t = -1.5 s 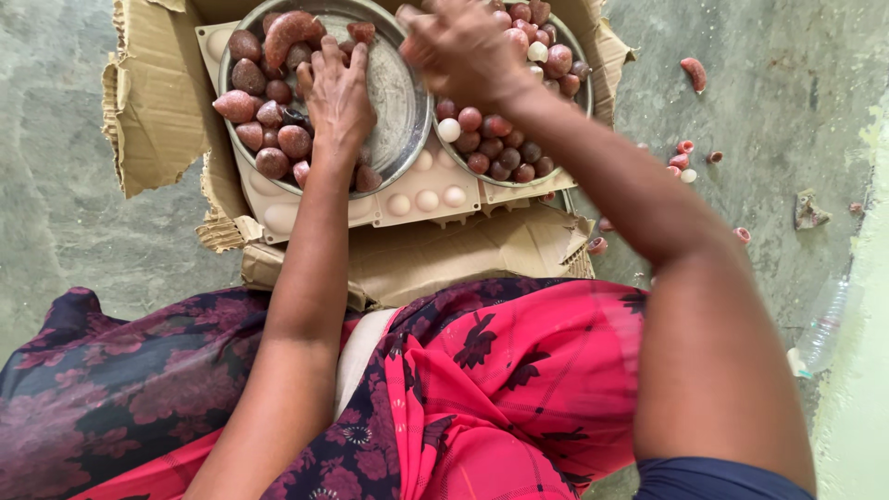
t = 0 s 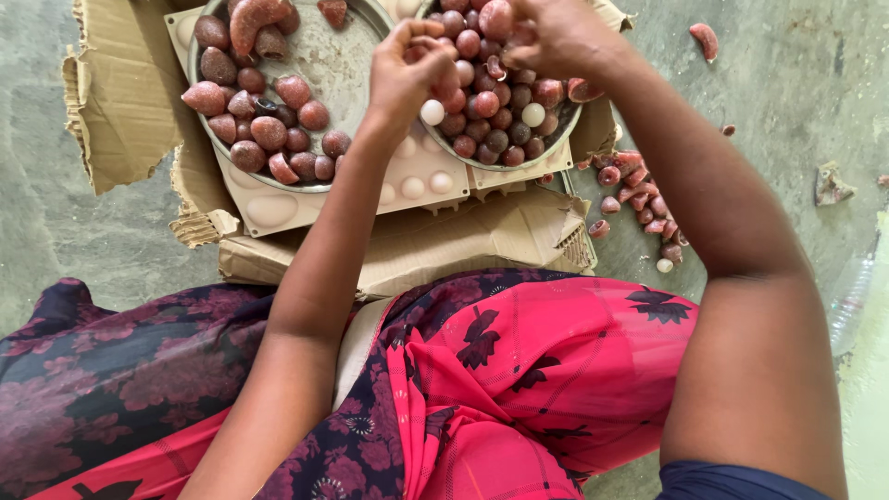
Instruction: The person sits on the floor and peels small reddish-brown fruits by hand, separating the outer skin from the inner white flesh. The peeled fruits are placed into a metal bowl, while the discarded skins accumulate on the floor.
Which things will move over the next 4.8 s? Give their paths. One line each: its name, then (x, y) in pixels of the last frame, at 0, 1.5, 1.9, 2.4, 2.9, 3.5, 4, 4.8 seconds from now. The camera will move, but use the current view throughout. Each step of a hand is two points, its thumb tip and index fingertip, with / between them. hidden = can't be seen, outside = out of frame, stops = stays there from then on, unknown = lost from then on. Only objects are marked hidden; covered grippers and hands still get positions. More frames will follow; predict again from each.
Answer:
rounded pinkish-red fruit: (439, 56) (425, 44) (422, 50) (426, 42) (453, 48) hidden hidden hidden
left hand: (450, 49)/(443, 27) (429, 42)/(416, 20) (437, 54)/(424, 37) (431, 44)/(421, 26) (452, 50)/(443, 27) (425, 26)/(426, 12) (427, 22)/(428, 17) (405, 67)/(423, 33)
right hand: (508, 56)/(509, 28) (553, 74)/(575, 27) (555, 73)/(574, 30) (546, 74)/(559, 25) (473, 75)/(462, 21) (503, 62)/(519, 33) (504, 61)/(496, 47) (483, 58)/(488, 42)

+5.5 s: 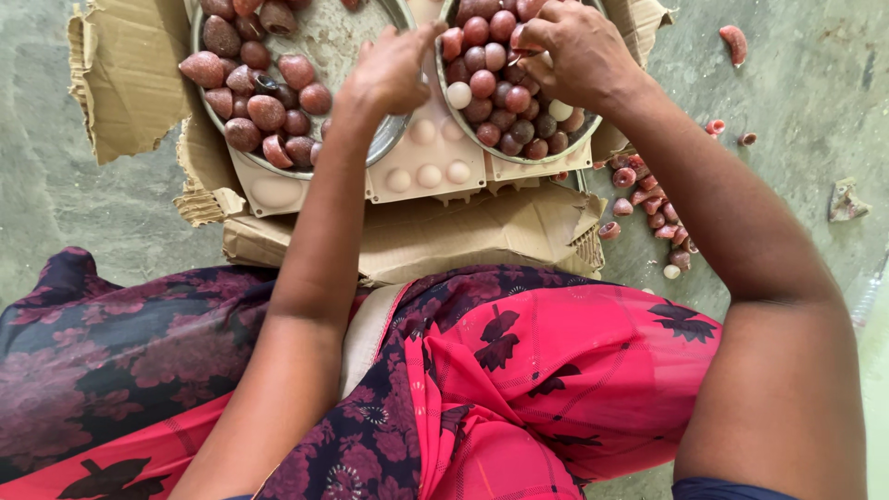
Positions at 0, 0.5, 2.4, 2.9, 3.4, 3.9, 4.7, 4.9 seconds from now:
long curved reddish piece: (247, 4) hidden hidden (544, 117) stops
textured reddish-brown fruit: hidden hidden hidden (404, 46) (421, 53) (440, 62) (450, 73) (454, 70)
rounded pinkish-red fruit: hidden hidden hidden hidden hidden (451, 31) (472, 34) (488, 44)
left hand: (411, 88)/(436, 24) (377, 2)/outside (316, 28)/(328, 32) (390, 61)/(400, 22) (483, 39)/(478, 30) outside/(454, 12) (466, 20)/(467, 30) (495, 36)/(482, 22)
right hand: (523, 62)/(523, 46) (522, 56)/(527, 40) (535, 107)/(566, 80) (516, 79)/(531, 59) (494, 44)/(492, 25) (573, 11)/(592, 23) unknown

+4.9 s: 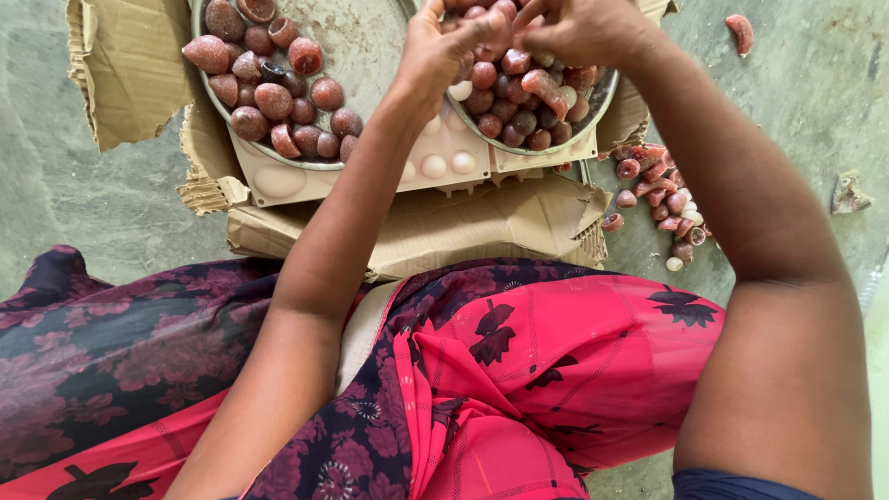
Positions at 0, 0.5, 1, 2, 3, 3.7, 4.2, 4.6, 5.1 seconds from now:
left hand: (493, 19)/(479, 4) (473, 3)/(471, 18) (528, 43)/(505, 20) (234, 150)/(258, 64) (281, 130)/(298, 75) outside (194, 9)/outside (210, 49)/(190, 22) (237, 38)/outside
right hand: (520, 41)/(515, 27) (561, 78)/(575, 62) (520, 93)/(512, 32) (595, 112)/(599, 87) (497, 139)/(485, 92) (277, 41)/outside (301, 92)/(239, 35) (284, 56)/(252, 8) (434, 21)/outside

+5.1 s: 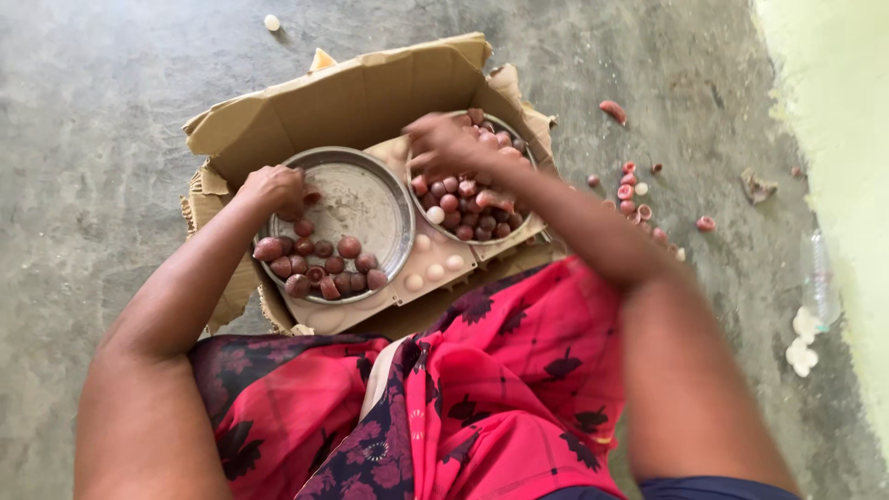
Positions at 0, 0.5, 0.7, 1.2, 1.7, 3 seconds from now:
small black piece: hidden hidden (321, 197) (395, 227) stops
left hand: (296, 216)/(295, 187) (295, 212)/(306, 188) (317, 182)/(314, 178) (387, 161)/(385, 154) (434, 154)/(435, 150) (460, 168)/(451, 164)
right hand: (411, 167)/(412, 149) (476, 131)/(483, 109) (463, 137)/(470, 124) (499, 171)/(495, 157) (492, 176)/(487, 156) (519, 176)/(515, 165)

